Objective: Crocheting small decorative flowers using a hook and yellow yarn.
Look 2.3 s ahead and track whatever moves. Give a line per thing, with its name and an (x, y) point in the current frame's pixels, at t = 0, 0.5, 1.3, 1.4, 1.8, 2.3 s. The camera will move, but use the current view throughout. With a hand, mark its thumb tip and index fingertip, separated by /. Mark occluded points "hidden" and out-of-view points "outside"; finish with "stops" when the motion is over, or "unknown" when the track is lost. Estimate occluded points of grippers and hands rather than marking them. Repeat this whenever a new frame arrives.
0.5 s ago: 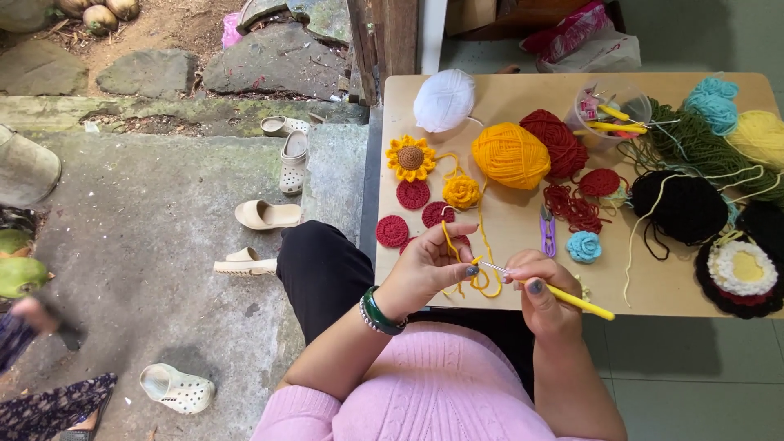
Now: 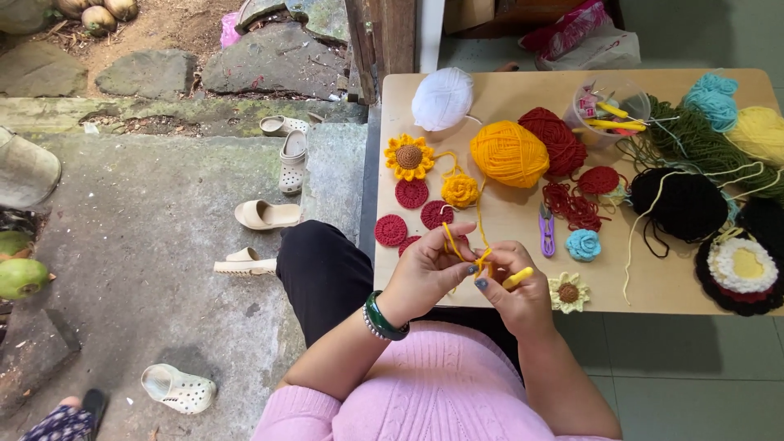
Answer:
yellow-handled crochet hook: (508, 281) (502, 278) (526, 272) (528, 272) (511, 273) (526, 277)
yellow yarn crochet piece: (480, 262) (480, 268) (496, 267) (498, 267) (488, 269) (491, 273)
left hand: (476, 269)/(473, 226) (474, 277)/(470, 220) (481, 285)/(470, 215) (482, 284)/(471, 215) (477, 270)/(471, 218) (477, 275)/(474, 224)
right hand: (481, 272)/(484, 254) (475, 273)/(481, 270) (494, 267)/(498, 270) (494, 266)/(499, 270) (483, 271)/(488, 273) (495, 274)/(498, 276)

